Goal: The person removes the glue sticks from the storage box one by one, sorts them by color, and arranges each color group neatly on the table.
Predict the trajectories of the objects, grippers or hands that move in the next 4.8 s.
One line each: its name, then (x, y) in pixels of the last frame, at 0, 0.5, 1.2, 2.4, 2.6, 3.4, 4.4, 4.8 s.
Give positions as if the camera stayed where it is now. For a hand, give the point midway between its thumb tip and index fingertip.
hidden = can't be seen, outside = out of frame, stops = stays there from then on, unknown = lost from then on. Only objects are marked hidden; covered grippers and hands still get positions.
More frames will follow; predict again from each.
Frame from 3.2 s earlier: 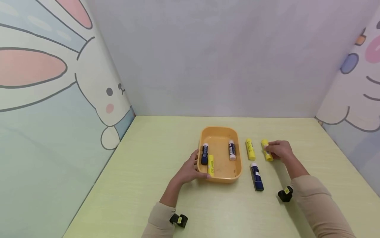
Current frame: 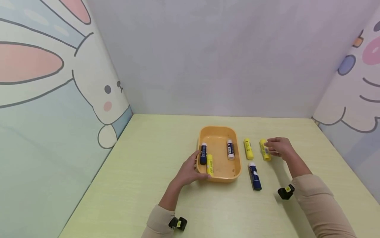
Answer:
navy glue stick with white ends: (230, 149) (230, 149) (230, 149) (230, 149) (230, 149) (230, 149) (220, 149) (217, 148)
right hand: (269, 143) (270, 143) (270, 141) (250, 135) (245, 134) (223, 133) (219, 134) (217, 137)

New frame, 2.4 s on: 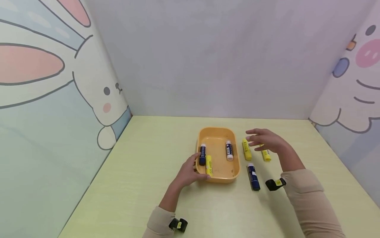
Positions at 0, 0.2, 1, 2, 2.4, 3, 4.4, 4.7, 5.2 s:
navy glue stick with white ends: (229, 151) (229, 151) (229, 151) (219, 150) (216, 149) (218, 149) (218, 146) (220, 147) (228, 150)
right hand: (248, 136) (243, 135) (222, 134) (218, 135) (216, 138) (218, 146) (217, 142) (219, 143) (227, 145)

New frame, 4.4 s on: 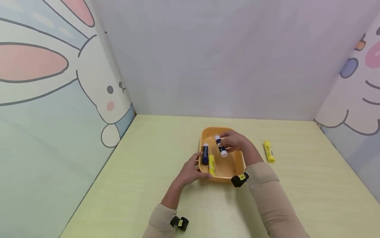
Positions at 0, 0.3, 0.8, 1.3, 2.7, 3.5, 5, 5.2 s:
navy glue stick with white ends: (221, 146) (224, 148) (232, 151) (238, 152) (258, 166) (268, 173) (278, 178) (277, 178)
right hand: (220, 142) (222, 144) (231, 145) (237, 147) (260, 161) (270, 169) (281, 174) (281, 175)

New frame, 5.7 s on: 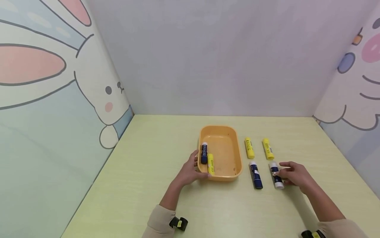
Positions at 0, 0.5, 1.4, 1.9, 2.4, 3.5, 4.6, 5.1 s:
navy glue stick with white ends: (276, 175) (277, 175) (284, 179) stops
right hand: (282, 170) (282, 168) (261, 145) (248, 144) (231, 141) (213, 145) (204, 153) (205, 149)

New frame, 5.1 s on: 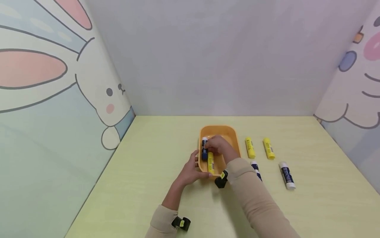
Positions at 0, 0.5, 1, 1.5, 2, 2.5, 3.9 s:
navy glue stick with navy cap: (204, 149) (209, 145) (215, 142) (222, 142) (236, 148) (248, 159) (294, 176)
right hand: (206, 148) (210, 141) (216, 138) (223, 137) (238, 143) (252, 154) (302, 174)

